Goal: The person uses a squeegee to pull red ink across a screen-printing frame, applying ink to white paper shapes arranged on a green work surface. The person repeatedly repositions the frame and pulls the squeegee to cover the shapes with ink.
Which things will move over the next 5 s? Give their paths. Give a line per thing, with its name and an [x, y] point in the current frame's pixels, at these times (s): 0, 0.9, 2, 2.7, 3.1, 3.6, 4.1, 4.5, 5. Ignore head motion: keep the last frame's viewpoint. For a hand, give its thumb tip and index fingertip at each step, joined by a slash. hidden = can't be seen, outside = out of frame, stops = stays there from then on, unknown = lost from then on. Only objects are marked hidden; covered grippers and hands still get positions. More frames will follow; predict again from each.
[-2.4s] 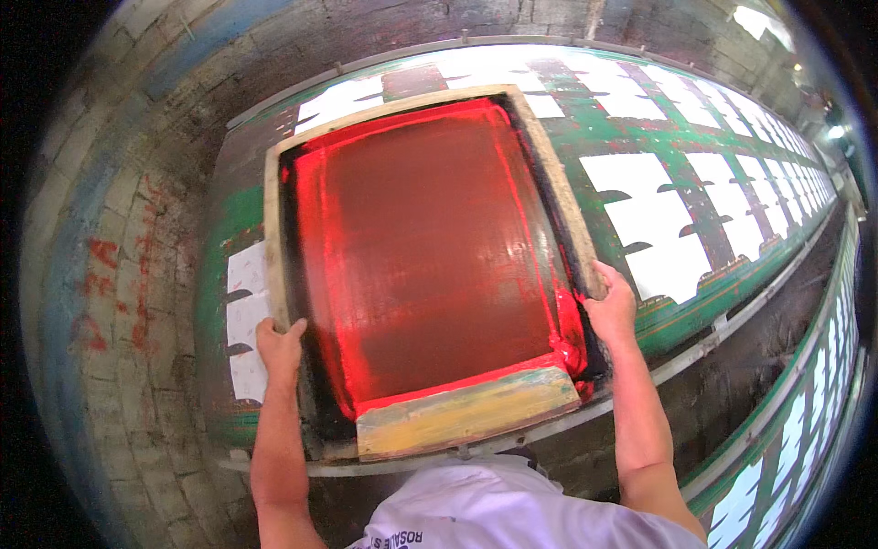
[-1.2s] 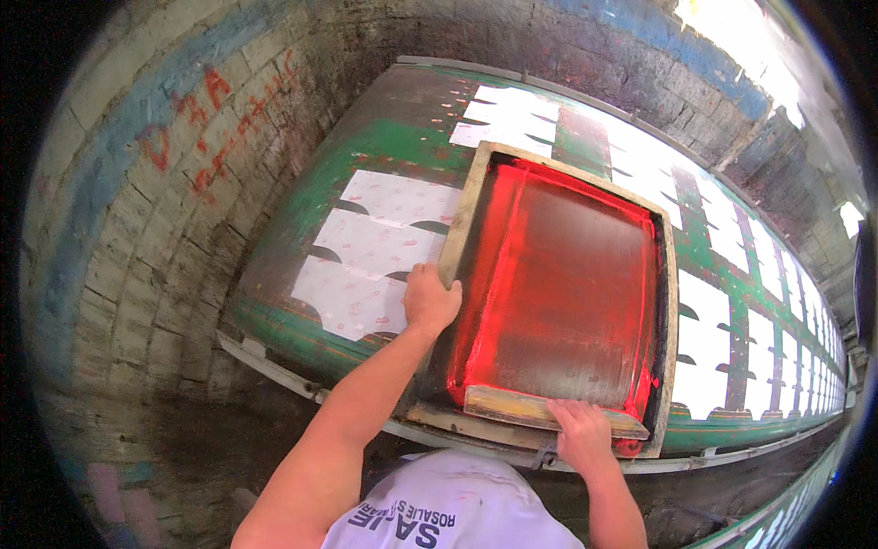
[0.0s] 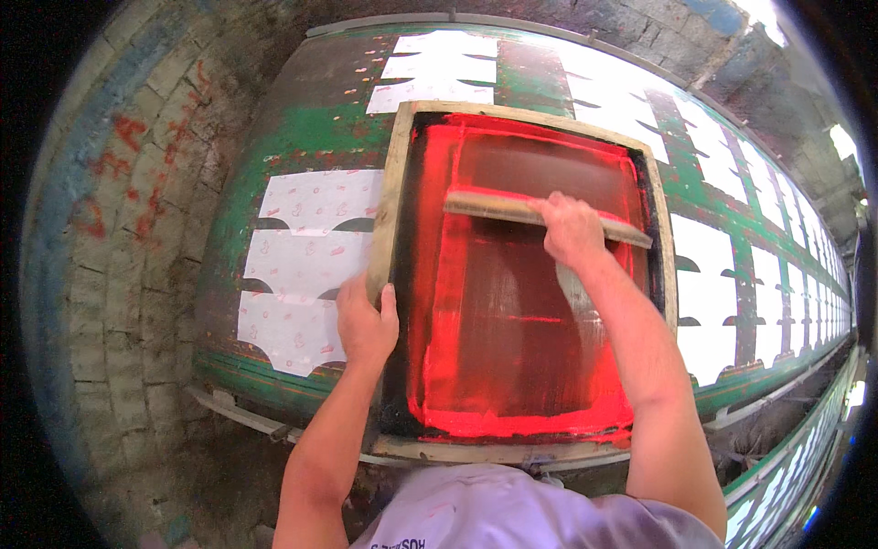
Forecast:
wooden screen-printing frame with red ink: [524, 272] [527, 270] [538, 278] [549, 276] [543, 276] [619, 269] [692, 284] [702, 292] [685, 291]
wooden squeegee: [549, 217] [556, 156] [536, 432] [519, 424] [523, 430] [589, 421] [675, 413] [690, 409] [705, 406]
left hand: [386, 290]/[366, 273] [379, 293]/[359, 277] [382, 271]/[360, 264] [372, 276]/[340, 279] [371, 290]/[340, 280] [417, 277]/[395, 283] [567, 305]/[541, 303] [607, 308]/[582, 309] [613, 308]/[586, 303]
right hand: [553, 222]/[535, 207] [560, 161]/[550, 158] [511, 463]/[523, 428] [641, 366]/[663, 337] [650, 362]/[667, 335] [700, 348]/[713, 321] [740, 349]/[748, 328] [744, 351]/[752, 331] [716, 424]/[717, 414]

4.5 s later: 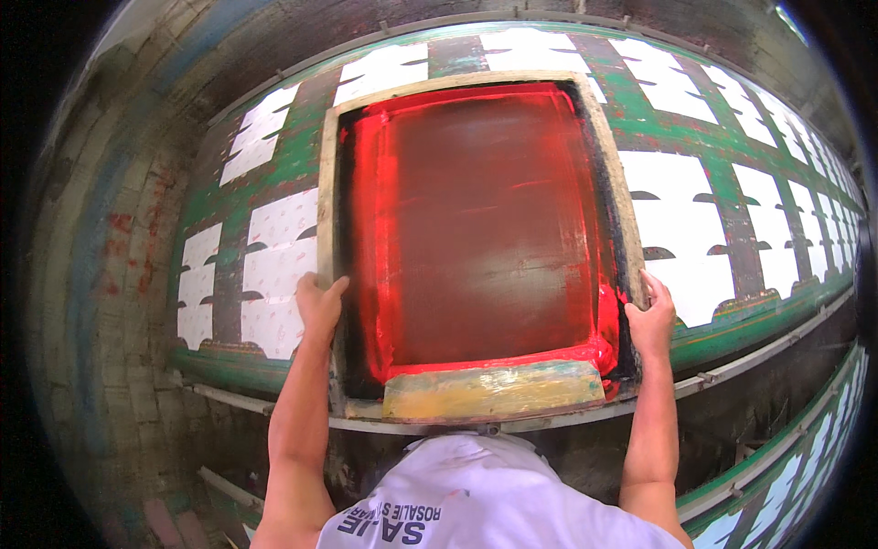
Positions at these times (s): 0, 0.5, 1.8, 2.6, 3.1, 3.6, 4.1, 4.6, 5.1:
wooden screen-printing frame with red ink: [480, 236] [480, 241] [465, 249] [467, 227] [472, 242] [478, 252] [490, 242] stops
wooden squeegee: [494, 391] [487, 389] [488, 280] [478, 115] [485, 173] [498, 344] [488, 390] [486, 386] [490, 393]
left hand: [345, 280]/[326, 285] [360, 279]/[337, 279] [358, 274]/[332, 261] [346, 286]/[330, 275] [346, 278]/[330, 267] [356, 270]/[334, 255] [352, 266]/[333, 272] [344, 269]/[322, 278] [348, 284]/[325, 283]
right hand: [633, 305]/[643, 272] [525, 419]/[509, 404] [496, 285]/[475, 271] [481, 114]/[465, 110] [488, 176]/[481, 175] [502, 351]/[485, 341] [472, 426]/[476, 389] [621, 317]/[636, 283] [629, 302]/[639, 268]

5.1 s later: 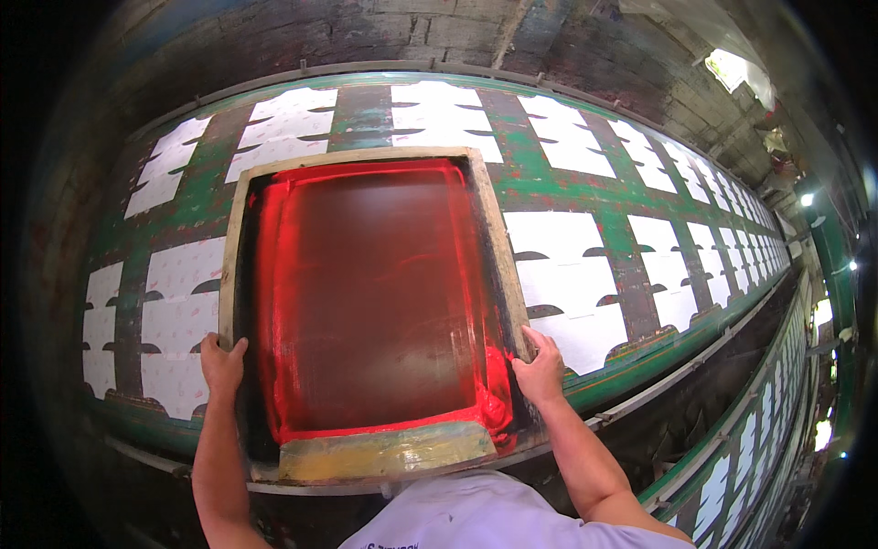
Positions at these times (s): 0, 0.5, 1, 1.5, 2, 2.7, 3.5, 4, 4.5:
wooden screen-printing frame with red ink: [373, 305] [433, 280] [539, 271] [562, 272] [547, 278] [558, 289] [552, 275] [544, 275] [550, 290]
wooden squeegee: [387, 452] [443, 438] [558, 410] [576, 402] [580, 391] [588, 395] [551, 206] [548, 174] [565, 249]
left hand: [241, 342]/[219, 339] [269, 326]/[249, 324] [403, 324]/[373, 323] [434, 321]/[408, 323] [449, 318]/[419, 320] [468, 300]/[439, 295] [456, 314]/[435, 307] [448, 319]/[434, 316] [447, 309]/[428, 309]
right hand: [517, 358]/[526, 325] [572, 332]/[580, 300] [636, 321]/[640, 298] [645, 321]/[652, 297] [617, 396]/[608, 390] [605, 399]/[588, 389] [550, 209]/[535, 202] [546, 177]/[529, 170] [570, 251]/[553, 246]

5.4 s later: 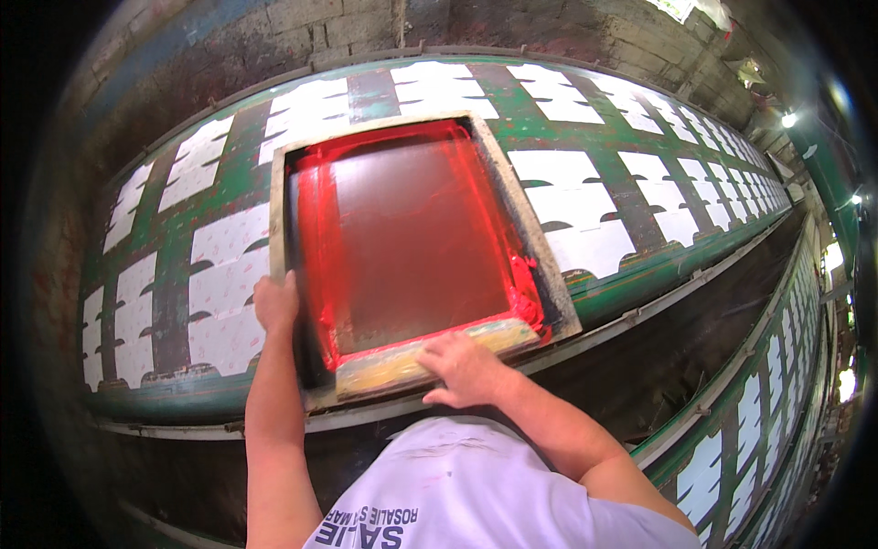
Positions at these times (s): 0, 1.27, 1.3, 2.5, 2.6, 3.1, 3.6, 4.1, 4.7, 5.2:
wooden screen-printing frame with red ink: [409, 244] [423, 233] [425, 232] [565, 200] [569, 197] [560, 206] [563, 201] [559, 197] [550, 198] [554, 204]
wooden squeegee: [436, 358] [438, 379] [441, 376] [600, 309] [604, 307] [608, 290] [616, 296] [570, 215] [527, 125] [540, 145]
left hand: [291, 274]/[271, 284] [281, 297]/[265, 301] [280, 297]/[265, 301] [473, 242]/[449, 249] [473, 241]/[450, 248] [484, 237]/[459, 242] [495, 226]/[471, 227] [487, 223]/[469, 230] [481, 231]/[468, 238] [479, 229]/[467, 240]
right hand: [427, 398]/[424, 362] [549, 262]/[556, 228] [551, 261]/[557, 226] [653, 238]/[656, 217] [653, 243]/[655, 221] [621, 289]/[608, 283] [628, 297]/[610, 290] [584, 216]/[569, 209] [540, 122]/[523, 119] [550, 145]/[539, 139]

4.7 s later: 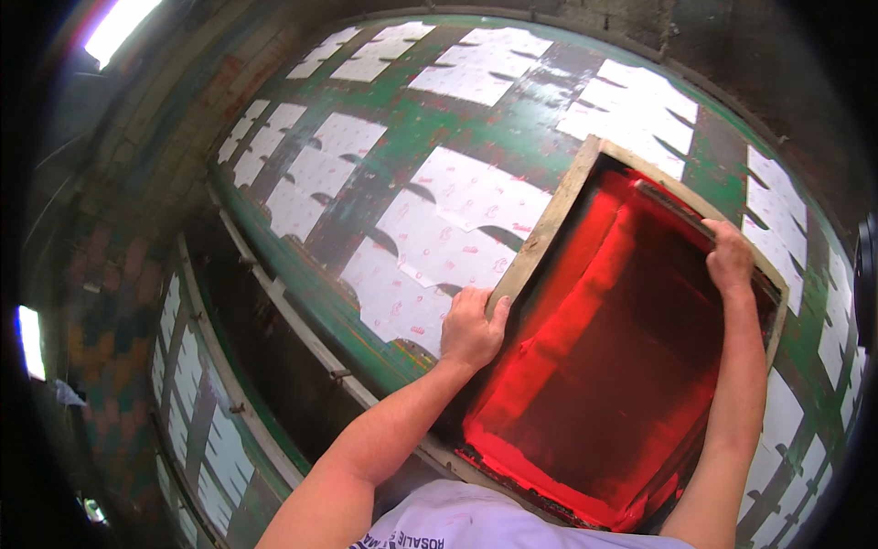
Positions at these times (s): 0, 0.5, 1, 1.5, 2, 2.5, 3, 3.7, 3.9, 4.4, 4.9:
wooden screen-printing frame with red ink: [624, 343] [621, 354] [625, 357] [632, 368] [643, 372] [640, 356] [667, 375] [746, 443] [752, 446] [737, 424] [748, 447]
wooden squeegee: [711, 233] [701, 271] [613, 438] [551, 481] [544, 476] [539, 477] [559, 501] [663, 548] outside outside [690, 542]
left hand: [506, 302]/[494, 296] [508, 299]/[494, 296] [528, 300]/[507, 286] [530, 296]/[507, 283] [508, 287]/[477, 274] [499, 294]/[473, 276] [504, 296]/[483, 288] [653, 401]/[634, 395] [664, 409]/[647, 400] [668, 414]/[650, 405] [694, 419]/[677, 399]
right hand: [724, 244]/[708, 221] [706, 282]/[702, 263] [613, 453]/[601, 435] [515, 501]/[544, 482] [648, 503]/[673, 495] [667, 490]/[701, 476] [691, 506]/[723, 489] [739, 527]/[759, 513] [741, 528]/[761, 515] outside/[730, 538] [689, 546]/[689, 534]

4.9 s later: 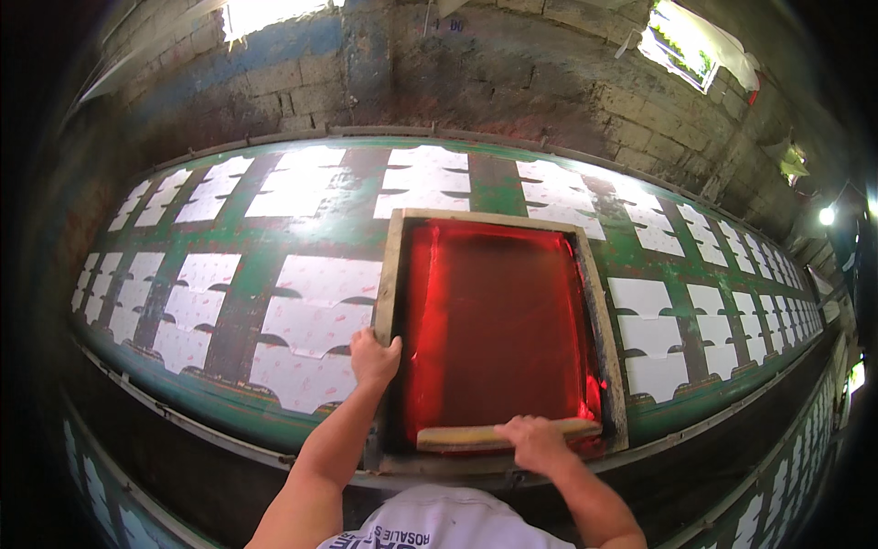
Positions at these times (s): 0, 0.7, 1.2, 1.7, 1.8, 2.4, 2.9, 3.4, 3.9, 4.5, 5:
wooden screen-printing frame with red ink: [494, 332] [490, 335] [491, 327] [487, 325] [485, 325] [492, 345] [501, 345] [493, 336] [505, 334] [512, 335] [586, 327]
wooden squeegee: [510, 435] [492, 414] [501, 282] [506, 233] [507, 234] [515, 332] [517, 439] [521, 451] [498, 454] [497, 459] [587, 437]
left hand: [396, 338]/[372, 333] [380, 326]/[380, 329] [373, 335]/[371, 335] [367, 338]/[364, 341] [368, 337]/[364, 339] [376, 328]/[369, 331] [391, 333]/[369, 326] [379, 328]/[352, 335] [368, 330]/[343, 340] [354, 344]/[336, 345] [449, 335]/[435, 339]
right hand: [518, 440]/[499, 429] [503, 422]/[487, 406] [508, 284]/[493, 277] [516, 233]/[498, 227] [517, 236]/[501, 230] [522, 335]/[509, 329] [518, 447]/[509, 433] [539, 470]/[542, 454] [593, 395]/[609, 369] [605, 380]/[613, 361] [660, 363]/[665, 350]

